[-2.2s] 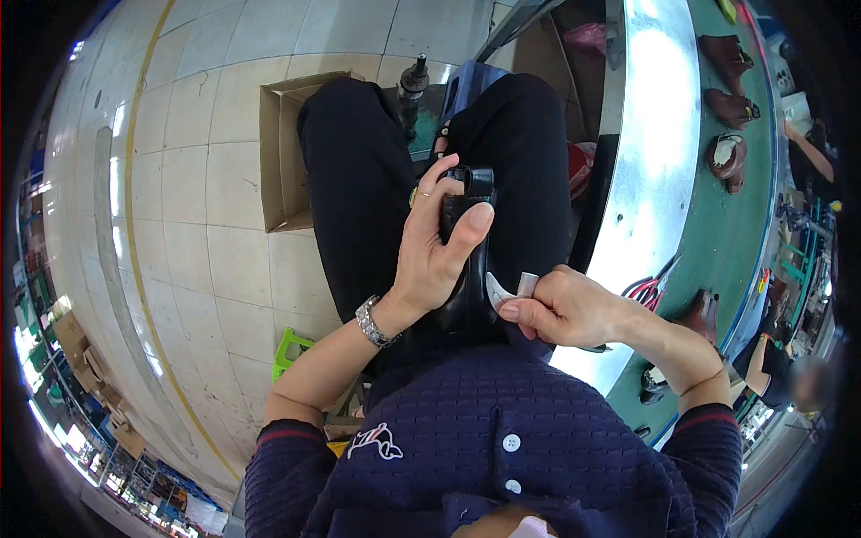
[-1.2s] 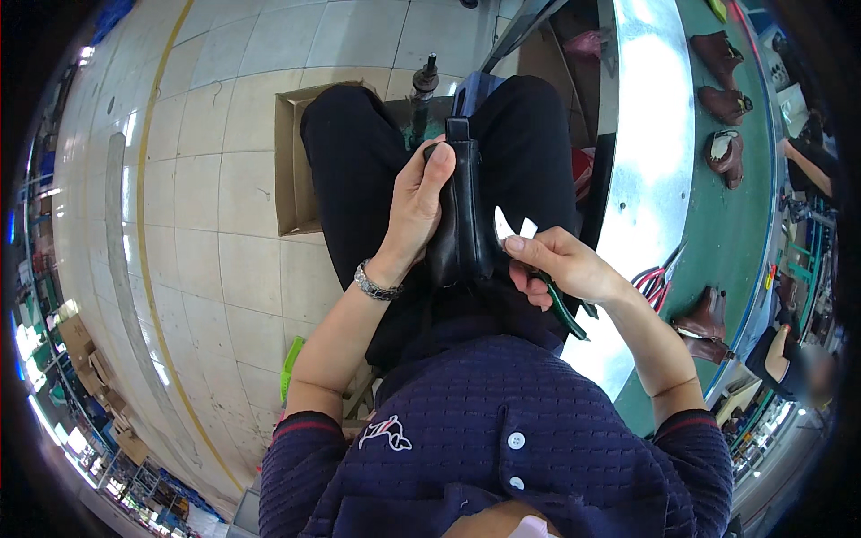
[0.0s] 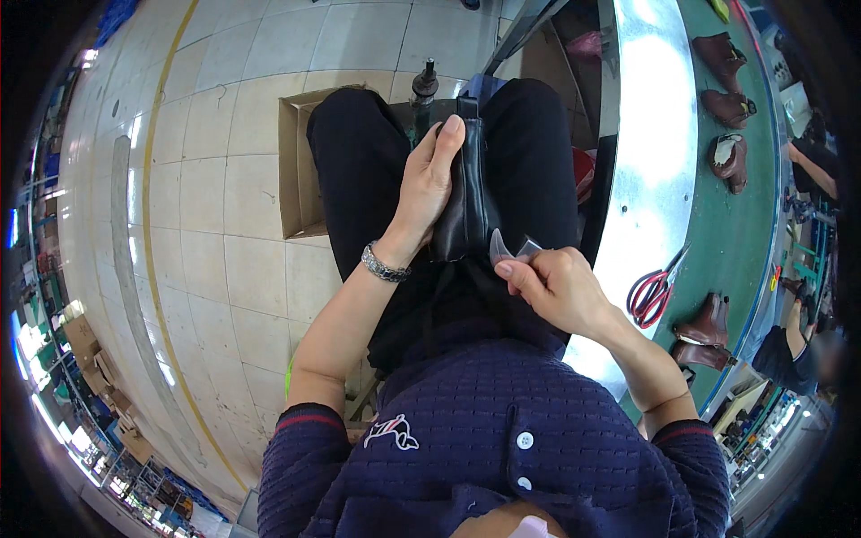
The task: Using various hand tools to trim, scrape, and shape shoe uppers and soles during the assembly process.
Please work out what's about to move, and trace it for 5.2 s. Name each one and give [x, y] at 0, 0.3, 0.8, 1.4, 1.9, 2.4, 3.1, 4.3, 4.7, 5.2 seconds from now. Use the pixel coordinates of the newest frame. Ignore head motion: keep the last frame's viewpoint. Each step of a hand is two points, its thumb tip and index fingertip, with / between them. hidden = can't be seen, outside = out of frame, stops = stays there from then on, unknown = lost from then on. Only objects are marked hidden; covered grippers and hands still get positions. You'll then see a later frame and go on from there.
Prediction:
black leather ankle boot on a last: [467, 188] [473, 200] [466, 198] [460, 221] [477, 235] [471, 235] [379, 145] [444, 134] [439, 134] [439, 126]
green-handled lasting pliers: [535, 273] [536, 291] [527, 287] [625, 225] [636, 227] [636, 227] [636, 222] [645, 180] stops
red-handled scissors: [654, 289] [654, 289] [654, 289] [654, 289] [654, 289] [654, 289] [654, 289] [654, 236] [504, 175] [621, 172]
thin black band: hidden hidden hidden hidden hidden hidden [356, 102] [433, 81] stops
left hand: [450, 118]/[469, 142] [457, 127]/[470, 154] [442, 140]/[457, 144] [437, 245]/[436, 160] [477, 222]/[466, 171] [460, 228]/[441, 160] [364, 129]/[366, 118] [412, 158]/[408, 178] [410, 157]/[408, 168] [421, 84]/[413, 70]
right hand: [497, 271]/[520, 296] [494, 282]/[521, 295] [490, 283]/[516, 290] [626, 221]/[635, 205] [477, 191]/[476, 174] [460, 175]/[476, 171] [630, 223]/[647, 202] [690, 268]/[618, 241] [534, 161]/[486, 235] [604, 175]/[603, 183]

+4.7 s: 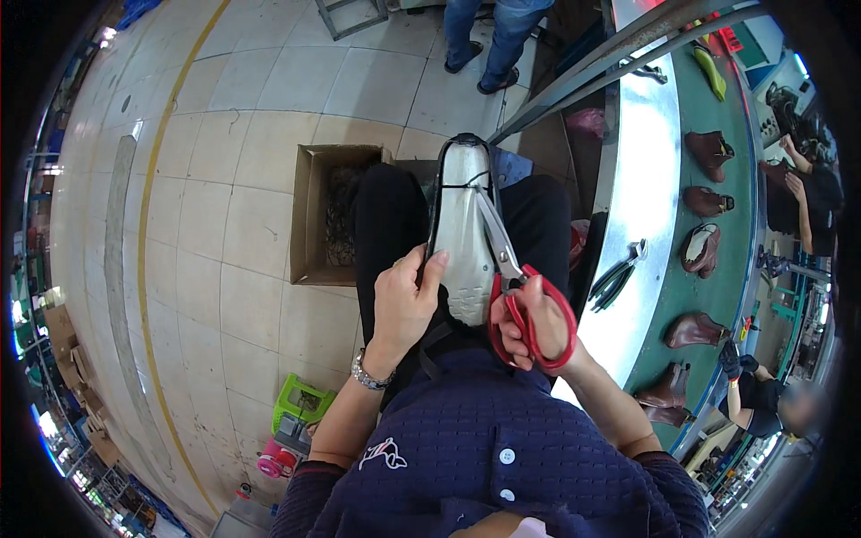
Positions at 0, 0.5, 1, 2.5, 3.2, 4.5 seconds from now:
black leather ankle boot on a last: [464, 231] [469, 232] [479, 227] [472, 213] [465, 228] [466, 230]
green-handled lasting pliers: [618, 274] [618, 274] [612, 276] [508, 161] [490, 163] [474, 223]
red-handled scissors: [518, 285] [606, 267] [633, 201] stops
thin black band: [464, 184] [471, 188] [268, 190] hidden hidden hidden
left hand: [442, 253]/[435, 257] [459, 193]/[454, 180] [274, 201]/[278, 185] [444, 161]/[450, 153] [443, 172]/[428, 156] [458, 215]/[446, 183]
right hand: [540, 275]/[496, 321] [589, 269]/[587, 272] [619, 246]/[644, 246] [515, 178]/[512, 123] [493, 171]/[483, 126] [520, 253]/[455, 197]

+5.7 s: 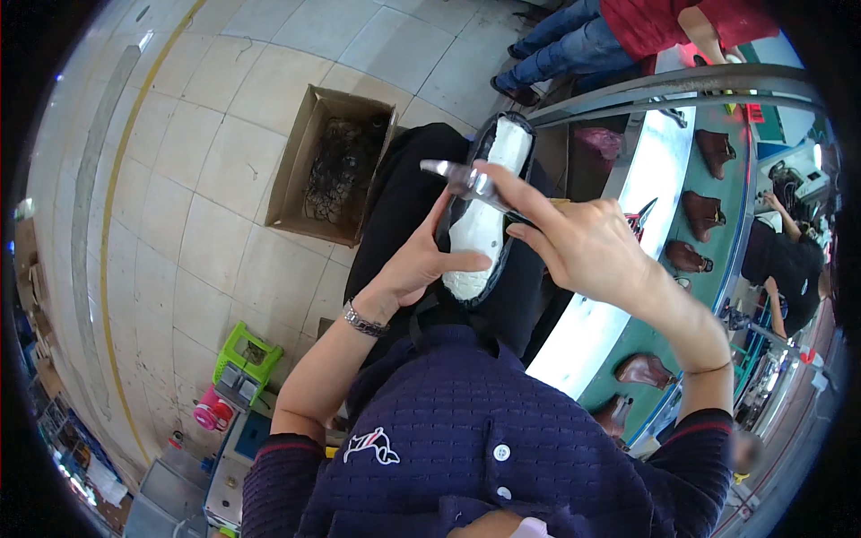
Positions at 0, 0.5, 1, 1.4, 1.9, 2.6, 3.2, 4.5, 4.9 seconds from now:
black leather ankle boot on a last: [484, 215] [491, 205] [494, 208] [496, 211] [493, 213] [491, 208] [539, 204] [552, 176] [550, 181]
green-handled lasting pliers: [518, 208] [521, 234] [523, 257] [524, 262] [518, 233] [484, 263] [566, 296] [604, 217] [585, 232]
left hand: [492, 260]/[465, 183] [489, 283]/[478, 225] [496, 278]/[489, 240] [455, 206]/[496, 222] [480, 234]/[489, 232] [452, 247]/[467, 241] [536, 269]/[548, 234] [543, 218]/[584, 140] [541, 216]/[581, 159]
right hand: [524, 227]/[497, 158] [556, 242]/[474, 239] [541, 267]/[480, 236] [540, 270]/[489, 242] [521, 244]/[479, 190] [500, 270]/[463, 216] [554, 305]/[572, 257] [601, 221]/[599, 182] [574, 237]/[594, 197]

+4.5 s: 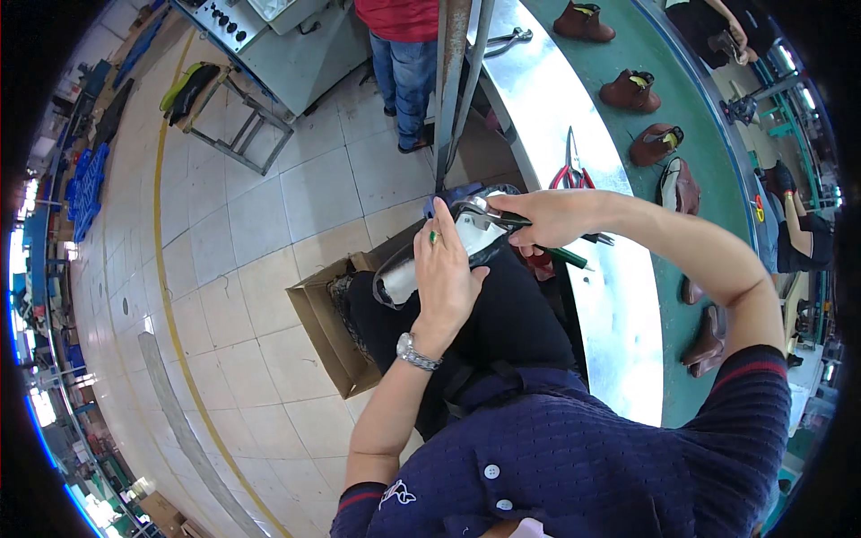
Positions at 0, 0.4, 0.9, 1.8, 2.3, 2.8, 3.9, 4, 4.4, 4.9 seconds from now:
green-handled lasting pliers: [518, 227] [517, 253] [527, 248] [519, 177] [511, 227] [513, 267] [501, 193] [496, 229] [470, 245] [467, 214]
left hand: [481, 272]/[440, 198] [477, 273]/[453, 214] [479, 271]/[457, 220] [483, 260]/[463, 220] [483, 256]/[462, 219] [442, 245]/[434, 219] [450, 268]/[438, 232] [445, 264]/[434, 229] [447, 269]/[437, 238] [424, 275]/[409, 240]
right hand: [513, 240]/[492, 201] [511, 266]/[497, 220] [536, 255]/[505, 216] [514, 213]/[506, 158] [509, 226]/[496, 176] [504, 278]/[486, 238] [494, 236]/[477, 179] [501, 230]/[476, 178] [482, 248]/[450, 193] [461, 251]/[445, 190]

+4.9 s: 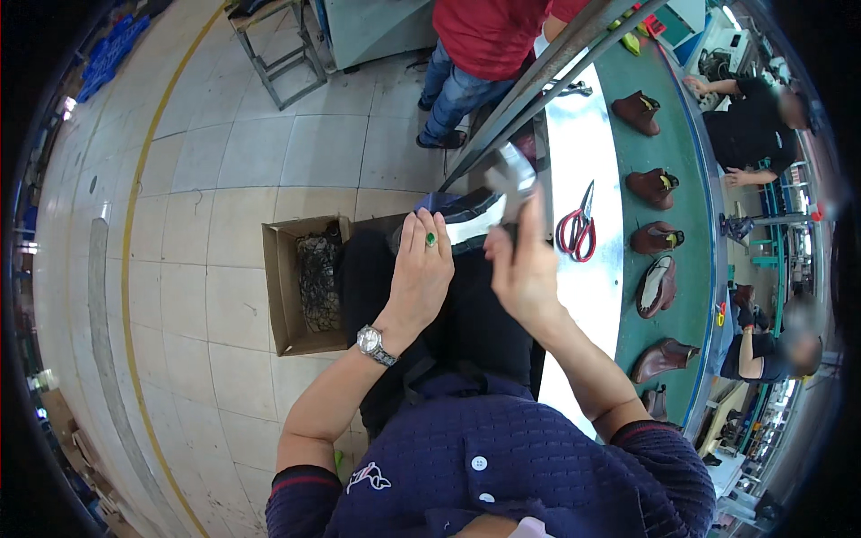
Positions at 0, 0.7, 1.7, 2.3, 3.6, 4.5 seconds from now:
black leather ankle boot on a last: [455, 229] [473, 228] [510, 316] [523, 322] [452, 328] [451, 344]
green-handled lasting pliers: [511, 208] [461, 252] [583, 315] [583, 315] [583, 315] [545, 347]
left hand: [431, 255]/[430, 217] [427, 270]/[416, 221] [495, 291]/[507, 280] [519, 314]/[511, 292] [418, 347]/[423, 354] [455, 311]/[447, 296]
right hand: [484, 241]/[497, 182] [459, 261]/[465, 204] [562, 290]/[559, 233] [548, 289]/[546, 246] [460, 278]/[432, 304] [538, 360]/[531, 345]

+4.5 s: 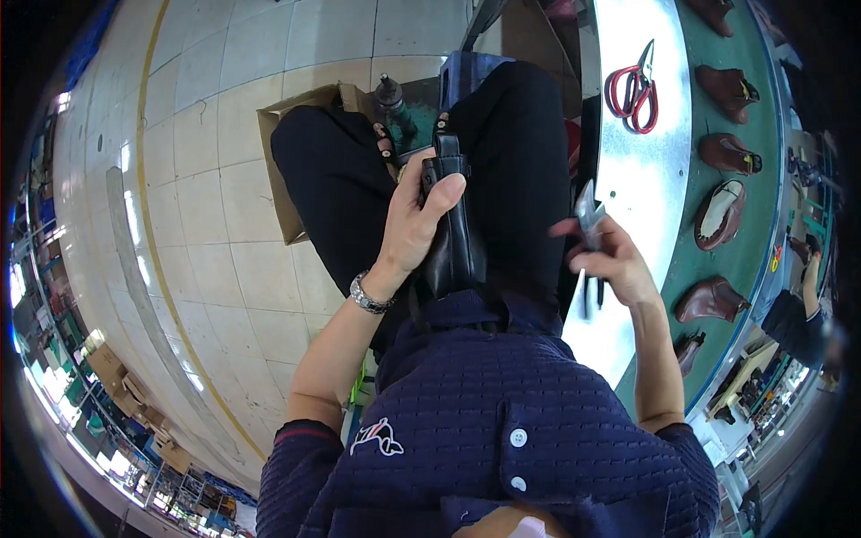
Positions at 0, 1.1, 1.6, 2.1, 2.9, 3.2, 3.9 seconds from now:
black leather ankle boot on a last: [453, 226] [452, 237] [457, 254] [449, 231] [452, 227] [454, 243] [462, 208]
green-handled lasting pliers: [589, 246] [532, 267] [528, 287] [523, 270] [614, 248] [614, 248] hidden
left hand: [458, 179]/[454, 159] [454, 195]/[452, 186] [462, 212]/[457, 205] [448, 174]/[450, 183] [428, 180]/[443, 156] [464, 269]/[425, 178] [494, 276]/[464, 214]
right hand: [578, 264]/[571, 240] [496, 278]/[542, 276] [487, 274]/[532, 305] [479, 247]/[536, 285] [554, 210]/[566, 159] [447, 229]/[444, 199] [455, 174]/[446, 143]

